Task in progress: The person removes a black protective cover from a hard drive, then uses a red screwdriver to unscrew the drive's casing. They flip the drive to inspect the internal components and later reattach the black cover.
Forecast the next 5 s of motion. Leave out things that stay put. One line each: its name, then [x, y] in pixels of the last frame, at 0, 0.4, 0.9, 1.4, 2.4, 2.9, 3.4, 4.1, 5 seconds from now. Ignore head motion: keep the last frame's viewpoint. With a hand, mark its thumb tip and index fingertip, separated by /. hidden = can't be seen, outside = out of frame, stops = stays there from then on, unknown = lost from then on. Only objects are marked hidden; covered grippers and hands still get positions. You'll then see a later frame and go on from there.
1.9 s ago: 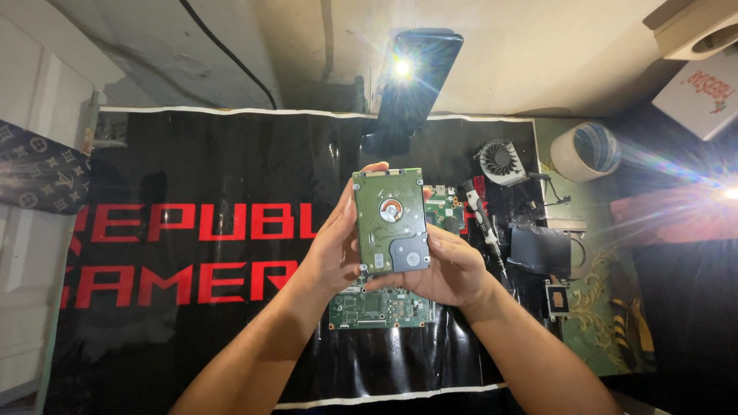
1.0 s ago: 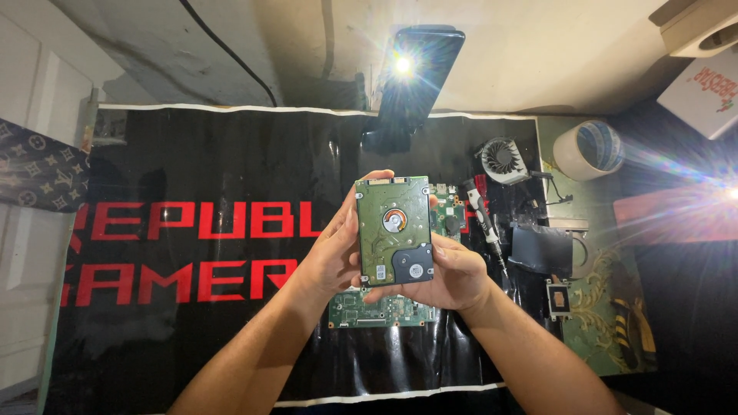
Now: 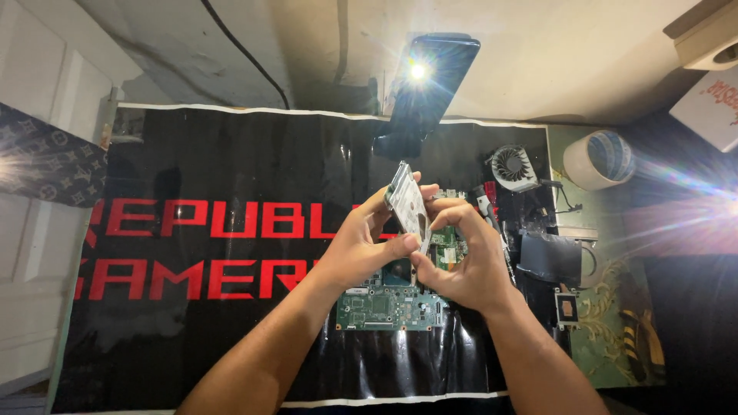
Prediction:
laptop hard drive: [409, 207] [410, 218] [409, 221] [396, 227] [391, 203] [388, 191] [389, 196] [387, 186] [378, 192]
silver and black screwdriver: [488, 213] [488, 213] [488, 213] [488, 213] [488, 213] [488, 213] [491, 216] [522, 300] [494, 314]
left hand: [422, 247]/[417, 172] [425, 266]/[427, 184] [423, 274]/[425, 181] [360, 221]/[433, 197] [342, 194]/[403, 178] [347, 182]/[399, 170] [388, 192]/[390, 184] [352, 172]/[380, 144] [337, 176]/[378, 143]
right hand: [411, 256]/[435, 228] [412, 265]/[449, 242] [417, 265]/[451, 241] [540, 175]/[521, 190] [407, 248]/[413, 257] [405, 269]/[407, 260] [503, 224]/[506, 211] [524, 298]/[553, 268] [502, 313]/[513, 304]

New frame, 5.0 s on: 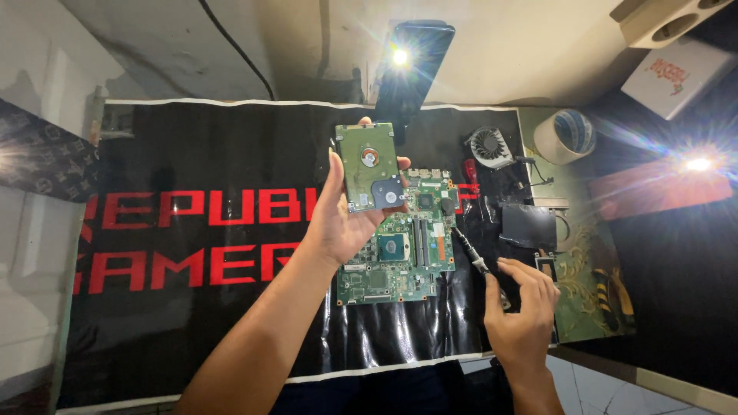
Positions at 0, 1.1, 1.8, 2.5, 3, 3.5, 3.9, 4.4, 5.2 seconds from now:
laptop hard drive: [370, 167] [383, 176] [393, 181] [396, 181] [396, 189] [401, 188] stops
black protective drive cover: [528, 226] [534, 226] [520, 192] [409, 188] stops
silver and black screwdriver: [483, 269] [507, 281] stops
left hand: [333, 152]/[367, 123] [360, 182]/[399, 153] [380, 192]/[407, 157] [409, 207]/[420, 162] [405, 215]/[415, 180] [413, 213]/[429, 170] [413, 217]/[427, 168] [414, 219]/[428, 168] [406, 217]/[428, 174]
right hand: [490, 277]/[499, 267] [523, 242]/[526, 204] [536, 187]/[541, 167] [415, 199]/[408, 189] [423, 206]/[408, 194] [419, 208]/[404, 195] [419, 208]/[407, 194] [418, 209]/[407, 197] [415, 211]/[397, 197]

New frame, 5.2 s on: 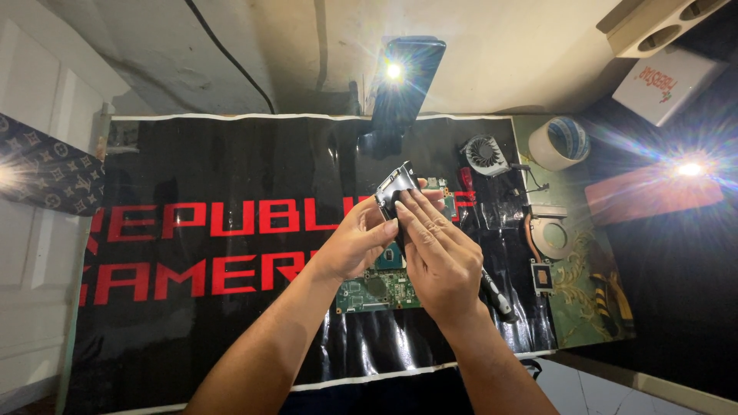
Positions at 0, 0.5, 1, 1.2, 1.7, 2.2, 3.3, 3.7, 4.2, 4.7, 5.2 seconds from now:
laptop hard drive: [399, 198] [399, 200] [403, 208] [398, 210] [390, 211] [396, 217] [406, 232] [406, 229] [400, 223] [401, 223] [399, 210]
black protective drive cover: [399, 199] [399, 201] [404, 209] [400, 212] [391, 212] [396, 218] [413, 223] [411, 223] [401, 223] [401, 223] [399, 210]
left hand: [402, 226]/[423, 184] [402, 227]/[426, 184] [407, 218]/[424, 198] [398, 211]/[421, 194] [364, 210]/[417, 188] [369, 217]/[423, 196] [386, 238]/[427, 207] [384, 236]/[412, 213] [375, 231]/[426, 206] [377, 229]/[428, 205] [375, 191]/[424, 195]
right hand: [410, 221]/[392, 207] [406, 223]/[389, 209] [401, 239]/[402, 204] [397, 249]/[403, 211] [411, 259]/[408, 252] [403, 264]/[401, 258] [442, 256]/[440, 252] [438, 259]/[436, 255] [413, 270]/[410, 264] [410, 273]/[407, 266] [397, 266]/[396, 243]

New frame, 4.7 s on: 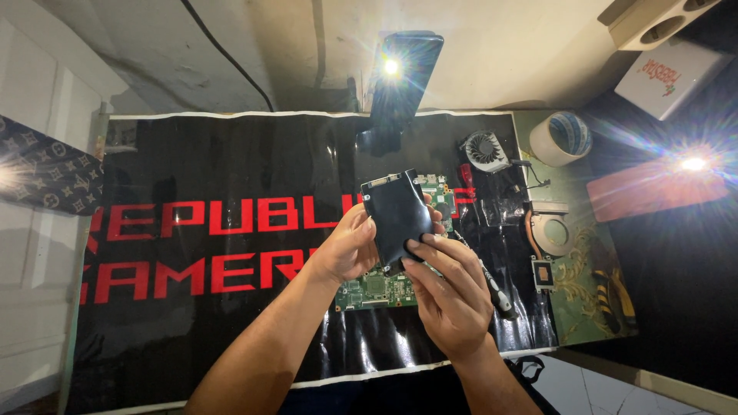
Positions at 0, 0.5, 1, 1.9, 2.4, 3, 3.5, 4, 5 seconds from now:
laptop hard drive: [399, 220] [397, 206] [394, 198] [401, 216] [394, 205] [385, 193] [387, 209] [394, 217] [383, 204]
black protective drive cover: [399, 220] [397, 206] [393, 199] [402, 217] [394, 207] [385, 194] [387, 209] [386, 206] [383, 199]
left hand: [373, 226]/[426, 202] [373, 187]/[422, 191] [371, 174]/[403, 200] [394, 199]/[395, 192] [376, 176]/[387, 169] [354, 163]/[391, 166] [355, 169]/[397, 150] [371, 178]/[416, 173] [339, 168]/[386, 147]
right hand: [408, 270]/[404, 263] [396, 263]/[394, 240] [413, 192]/[410, 180] [423, 173]/[416, 189] [404, 216]/[402, 211] [406, 235]/[416, 175] [408, 248]/[407, 240] [530, 168]/[516, 171] [407, 228]/[404, 229]

